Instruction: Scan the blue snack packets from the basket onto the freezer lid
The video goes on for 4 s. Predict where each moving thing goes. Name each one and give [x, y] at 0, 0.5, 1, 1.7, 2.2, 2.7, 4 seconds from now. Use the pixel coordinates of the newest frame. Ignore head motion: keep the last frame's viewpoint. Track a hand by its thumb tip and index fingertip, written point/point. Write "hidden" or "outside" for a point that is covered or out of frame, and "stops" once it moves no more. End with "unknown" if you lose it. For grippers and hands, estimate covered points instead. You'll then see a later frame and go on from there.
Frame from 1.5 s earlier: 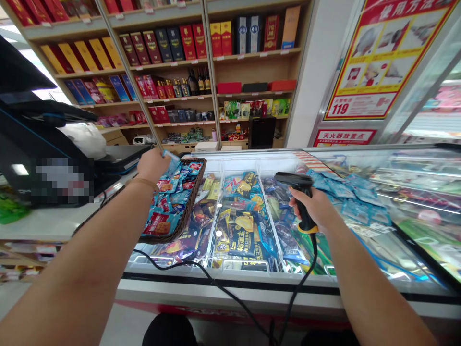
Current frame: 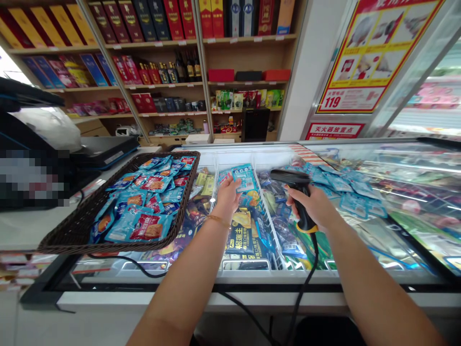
right hand: [284, 189]/[289, 192] [273, 202]/[282, 209] [273, 201]/[280, 208] [348, 170]/[340, 177] [315, 179]/[312, 182] [293, 188]/[292, 190] [290, 191]/[291, 192]

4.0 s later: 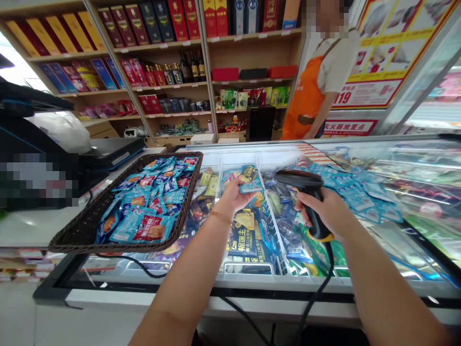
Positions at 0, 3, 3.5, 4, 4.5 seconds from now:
blue snack packet: hidden hidden [187, 155] [258, 178] [244, 176]
right hand: [294, 193]/[296, 195] [286, 195]/[288, 195] [288, 195]/[290, 194] [299, 188]/[301, 191] [281, 200]/[283, 204]

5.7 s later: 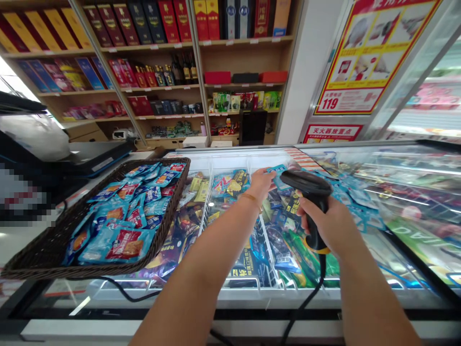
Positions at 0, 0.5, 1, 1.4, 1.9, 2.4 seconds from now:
blue snack packet: hidden hidden hidden [164, 162] [236, 166] [236, 180]
left hand: [278, 171]/[275, 169] [286, 166]/[284, 162] unknown
right hand: [296, 198]/[301, 207] [305, 192]/[309, 200] [282, 201]/[287, 210] [280, 202]/[284, 208] [281, 202]/[285, 204] [272, 209]/[278, 215]

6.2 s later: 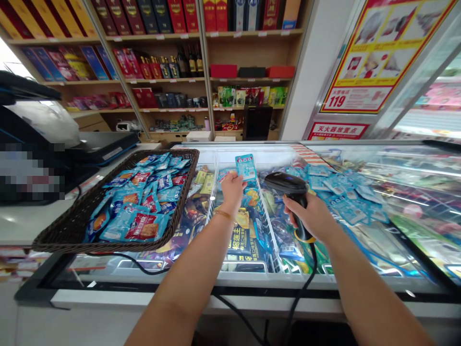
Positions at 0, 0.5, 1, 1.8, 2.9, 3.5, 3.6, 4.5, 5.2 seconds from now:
blue snack packet: [246, 168] [271, 168] hidden hidden hidden hidden hidden hidden hidden
left hand: [245, 174]/[241, 175] [273, 174]/[265, 173] [323, 172]/[317, 169] [185, 175]/[171, 173] [235, 175]/[238, 171] [230, 173]/[234, 168] [230, 174]/[233, 168] [327, 160]/[316, 157] [185, 164]/[182, 158]
right hand: [281, 199]/[286, 204] [314, 184]/[318, 191] [374, 187]/[378, 197] [272, 191]/[279, 197] [277, 196]/[282, 201] [269, 206]/[277, 212] [269, 206]/[277, 212] [360, 183]/[365, 193] [285, 184]/[288, 187]

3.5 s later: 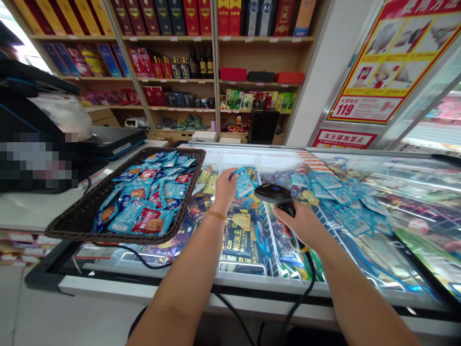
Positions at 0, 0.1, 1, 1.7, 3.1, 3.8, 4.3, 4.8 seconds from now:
blue snack packet: hidden hidden hidden hidden [247, 170] [248, 172] [279, 170] hidden
left hand: [235, 175]/[239, 170] [235, 175]/[238, 170] [333, 168]/[321, 164] [192, 163]/[189, 157] [245, 174]/[240, 170] [247, 173]/[243, 170] [270, 174]/[266, 170] unknown
right hand: [273, 210]/[280, 216] [273, 210]/[280, 216] [365, 192]/[369, 203] [290, 189]/[293, 192] [289, 199]/[292, 202] [279, 206]/[286, 211] [331, 189]/[335, 195] [375, 191]/[382, 203]

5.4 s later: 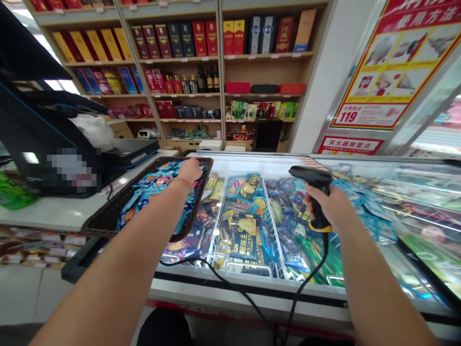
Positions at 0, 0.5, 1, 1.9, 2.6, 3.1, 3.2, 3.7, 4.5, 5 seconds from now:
blue snack packet: hidden [198, 169] [196, 162] [258, 176] [254, 176] [293, 180] [320, 181] hidden hidden hidden
left hand: [202, 174]/[202, 168] [201, 175]/[198, 171] [191, 160]/[195, 163] [256, 178]/[249, 181] [254, 182]/[247, 183] [293, 185]/[286, 185] [316, 187]/[309, 185] [338, 190]/[333, 185] [196, 180]/[193, 179] [207, 148]/[205, 149]
right hand: [303, 187]/[307, 192] [301, 195]/[305, 200] [301, 195]/[306, 201] [295, 198]/[299, 205] [285, 205]/[291, 212] [330, 200]/[334, 206] [357, 201]/[363, 211] [382, 206]/[388, 218] [295, 192]/[300, 195] [300, 195]/[304, 198]

